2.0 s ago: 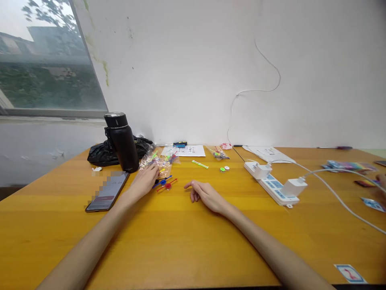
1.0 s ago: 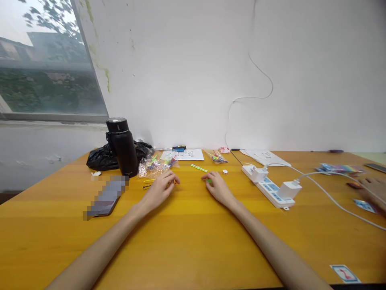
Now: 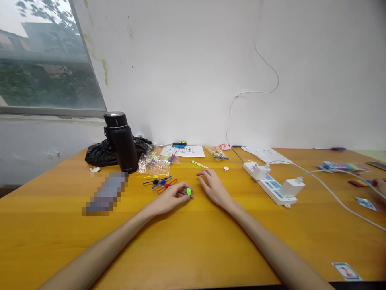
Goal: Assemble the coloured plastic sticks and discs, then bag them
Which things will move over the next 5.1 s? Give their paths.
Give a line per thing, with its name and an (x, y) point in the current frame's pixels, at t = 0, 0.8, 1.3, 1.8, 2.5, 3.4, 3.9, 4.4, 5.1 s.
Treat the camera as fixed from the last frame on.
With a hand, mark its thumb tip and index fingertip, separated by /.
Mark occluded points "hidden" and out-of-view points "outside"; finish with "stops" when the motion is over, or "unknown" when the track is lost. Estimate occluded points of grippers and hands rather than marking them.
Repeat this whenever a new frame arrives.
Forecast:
green plastic stick: (200, 164) (198, 169) (203, 175) (193, 174) (184, 185) stops
left hand: (194, 196)/(194, 195) (194, 198)/(195, 195) (194, 198)/(195, 196) (192, 190)/(193, 185) (191, 190)/(194, 194) (192, 191)/(194, 194) (190, 190)/(193, 194) (194, 191)/(197, 193) (192, 187)/(199, 196)
right hand: (200, 178)/(197, 177) (206, 177)/(203, 175) (206, 177)/(205, 176) (199, 176)/(197, 177) (189, 187)/(188, 188) (192, 183)/(191, 186) (190, 184)/(192, 185) (191, 183)/(191, 193) (190, 183)/(191, 193)

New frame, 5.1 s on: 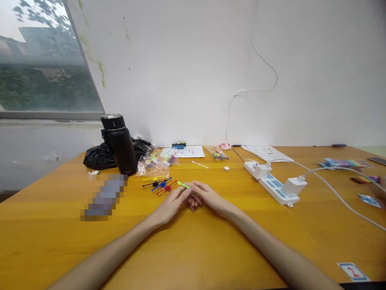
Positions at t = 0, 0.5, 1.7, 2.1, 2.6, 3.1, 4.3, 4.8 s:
green plastic disc: (187, 187) hidden (182, 179) (184, 179) (183, 181) (201, 162) (149, 191) (146, 196)
green plastic stick: (185, 185) (181, 189) (183, 177) (183, 179) (182, 179) (201, 160) (148, 190) (146, 196)
left hand: (192, 189)/(199, 197) (190, 188)/(200, 199) (184, 180)/(187, 181) (184, 181)/(190, 180) (184, 180)/(188, 178) (184, 181)/(190, 183) (185, 202)/(188, 201) (191, 201)/(193, 200)
right hand: (190, 185)/(191, 194) (189, 189)/(187, 193) (191, 185)/(192, 194) (195, 179)/(195, 189) (189, 191)/(188, 196) (201, 174)/(200, 177) (157, 199)/(157, 201) (172, 181)/(165, 182)

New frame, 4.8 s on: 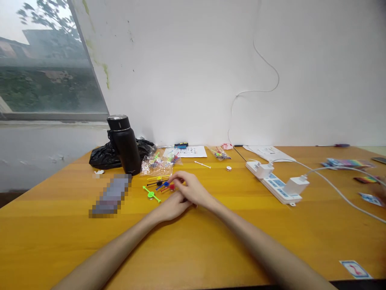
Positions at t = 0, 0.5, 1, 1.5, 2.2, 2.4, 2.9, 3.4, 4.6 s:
white plastic disc: (229, 168) (226, 168) (187, 186) (186, 186) (187, 188) (188, 188) (188, 188) (187, 188) (190, 185)
white plastic stick: (203, 164) (203, 164) (203, 164) (203, 164) (206, 162) (206, 162) (208, 166) (215, 168) (190, 186)
left hand: (195, 199)/(197, 199) (196, 197)/(200, 199) (194, 190)/(194, 183) (194, 191)/(194, 186) (195, 191)/(195, 187) (194, 192)/(195, 187) (195, 192)/(195, 187) stops
right hand: (176, 180)/(169, 181) (227, 170)/(225, 168) (194, 188)/(186, 182) (206, 177)/(205, 170) (208, 173)/(206, 165) (206, 173)/(200, 164) (207, 168)/(204, 166) (215, 167)/(215, 167) (194, 187)/(193, 188)

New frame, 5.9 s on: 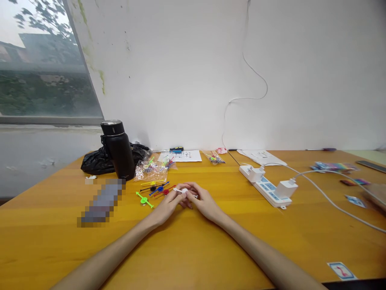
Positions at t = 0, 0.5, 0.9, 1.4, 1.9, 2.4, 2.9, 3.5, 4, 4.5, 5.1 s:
white plastic disc: (185, 191) (183, 193) (183, 194) (183, 193) (182, 190) (178, 186) (203, 160) (196, 166) (169, 194) (165, 201) (164, 202)
white plastic stick: (182, 191) (180, 191) (180, 192) (180, 192) (180, 189) (178, 186) (203, 159) (198, 168) (169, 194) (164, 201) (164, 201)
left hand: (187, 194)/(193, 189) (187, 192)/(195, 192) (188, 193)/(195, 194) (188, 194)/(197, 194) (186, 189)/(194, 192) (178, 183)/(183, 185) (183, 187)/(188, 190) (191, 198)/(194, 207) (196, 218)/(200, 225) (199, 226)/(203, 233) (196, 217)/(200, 224)
right hand: (186, 192)/(182, 188) (185, 195)/(184, 196) (185, 196)/(184, 197) (185, 197)/(189, 199) (187, 192)/(184, 194) (185, 196)/(184, 203) (205, 173)/(201, 175) (202, 176)/(198, 179) (181, 197)/(182, 205) (176, 202)/(177, 208) (183, 192)/(186, 201)

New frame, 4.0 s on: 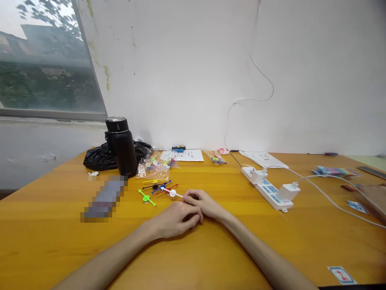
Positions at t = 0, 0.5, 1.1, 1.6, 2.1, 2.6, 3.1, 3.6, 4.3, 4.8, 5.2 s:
white plastic disc: (173, 193) (167, 200) stops
white plastic stick: (173, 193) (167, 200) stops
left hand: (198, 218)/(203, 225) (202, 225)/(205, 232) (199, 217)/(202, 224) (194, 207)/(197, 211) stops
right hand: (184, 196)/(185, 204) (178, 201)/(179, 207) (186, 191)/(188, 200) (209, 180)/(214, 187) (207, 181)/(212, 189) stops

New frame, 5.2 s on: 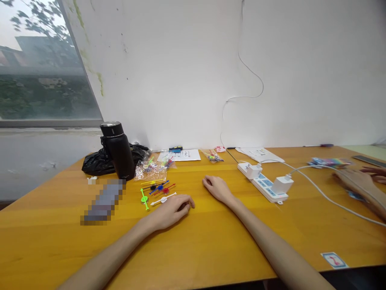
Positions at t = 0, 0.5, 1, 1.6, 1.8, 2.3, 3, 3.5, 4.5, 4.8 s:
clear plastic bag: (151, 171) (151, 171) (151, 171) (151, 171) (151, 171) (162, 164) (179, 191) (191, 191) (187, 183) (188, 183)
left hand: (190, 206)/(195, 209) (190, 206)/(195, 209) (189, 204)/(194, 211) (170, 165)/(171, 162) (163, 163)/(161, 160) (159, 159)/(159, 157) (176, 185)/(179, 179) (188, 182)/(192, 174) (173, 191)/(178, 169) (172, 189)/(178, 168)
right hand: (203, 180)/(207, 186) (204, 180)/(207, 186) (204, 180)/(209, 186) (203, 184)/(209, 188) (203, 184)/(208, 189) (203, 185)/(208, 189) (195, 180)/(193, 179) (188, 191)/(184, 187) (193, 195)/(191, 175) (194, 196)/(191, 175)

